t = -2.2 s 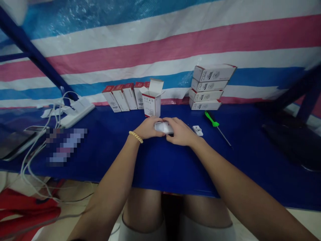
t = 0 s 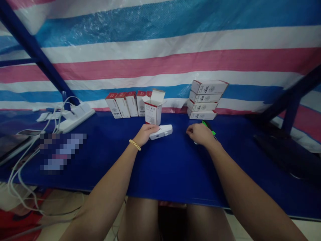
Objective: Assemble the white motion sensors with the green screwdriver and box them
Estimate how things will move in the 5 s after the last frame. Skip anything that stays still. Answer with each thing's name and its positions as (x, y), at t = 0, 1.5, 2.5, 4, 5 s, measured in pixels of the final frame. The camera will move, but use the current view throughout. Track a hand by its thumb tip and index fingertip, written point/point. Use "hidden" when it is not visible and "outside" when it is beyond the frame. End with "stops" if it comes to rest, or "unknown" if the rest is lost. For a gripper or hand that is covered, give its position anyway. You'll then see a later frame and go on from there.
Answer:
green and black screwdriver: (213, 133) (213, 133) (213, 133) (210, 124) (195, 123)
left hand: (160, 129)/(161, 130) (156, 132)/(162, 129) (174, 136)/(167, 122) (163, 133)/(163, 120) (165, 135)/(164, 124)
right hand: (188, 132)/(187, 133) (172, 132)/(170, 131) (174, 127)/(174, 127) (203, 118)/(210, 119) (198, 114)/(211, 113)

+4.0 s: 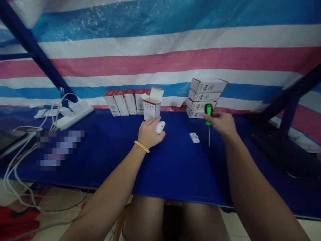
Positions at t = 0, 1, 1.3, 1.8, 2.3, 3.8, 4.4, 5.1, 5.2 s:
green and black screwdriver: (209, 122) (194, 121) (194, 121) (193, 119) (184, 120) (183, 123) (182, 122) (182, 124) (183, 125)
left hand: (161, 130)/(162, 118) (163, 133)/(163, 122) (163, 133)/(163, 122) (165, 131)/(162, 120) (160, 130)/(155, 121) (157, 133)/(156, 124) stops
right hand: (202, 116)/(208, 117) (197, 111)/(210, 111) (197, 112)/(210, 111) (197, 110)/(213, 111) (199, 111)/(197, 112) (197, 113)/(200, 125) (196, 113)/(199, 121) (196, 113)/(198, 124) (198, 112)/(200, 126)

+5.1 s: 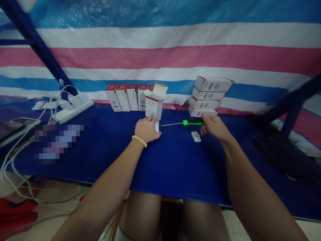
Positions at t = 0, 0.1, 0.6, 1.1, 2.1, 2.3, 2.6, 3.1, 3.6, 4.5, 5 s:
white motion sensor: (155, 127) (156, 126) (155, 126) (155, 126) (155, 126) (155, 125) (155, 127) (163, 129) (167, 128) stops
green and black screwdriver: (185, 123) (186, 123) (184, 122) (184, 122) (185, 122) (185, 121) (186, 124) (193, 123) (196, 124) (197, 123) (194, 124)
left hand: (158, 130)/(157, 122) (158, 130)/(157, 122) (158, 130)/(156, 122) (158, 130)/(156, 122) (160, 129)/(156, 123) (160, 129)/(156, 122) (162, 130)/(157, 122) (169, 132)/(163, 127) (172, 129)/(167, 128) stops
right hand: (200, 111)/(201, 123) (202, 111)/(203, 126) (200, 112)/(203, 126) (199, 113)/(197, 118) (202, 113)/(196, 117) (201, 114)/(199, 117) (202, 113)/(203, 126) (208, 115)/(206, 116) (211, 115)/(210, 116) (213, 110)/(208, 117) (209, 112)/(208, 118)

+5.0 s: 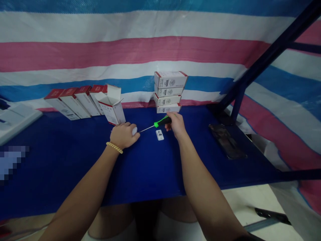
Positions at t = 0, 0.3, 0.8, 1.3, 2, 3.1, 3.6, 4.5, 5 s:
white motion sensor: (133, 131) (133, 132) (129, 132) (123, 135) stops
green and black screwdriver: (156, 125) (162, 119) (159, 125) stops
right hand: (167, 111)/(167, 117) (173, 110)/(172, 115) (172, 134)/(173, 126) (222, 153)/(235, 149) (223, 148)/(241, 141) (222, 150)/(241, 145) (223, 151)/(241, 143) (222, 151)/(247, 142) (220, 151)/(250, 140)

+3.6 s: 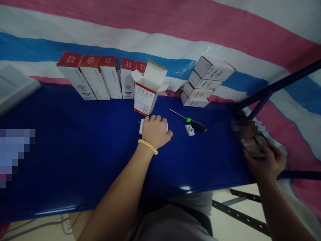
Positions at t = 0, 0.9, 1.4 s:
right hand: (242, 149)/(260, 144) (241, 149)/(268, 144) (241, 149)/(272, 143)

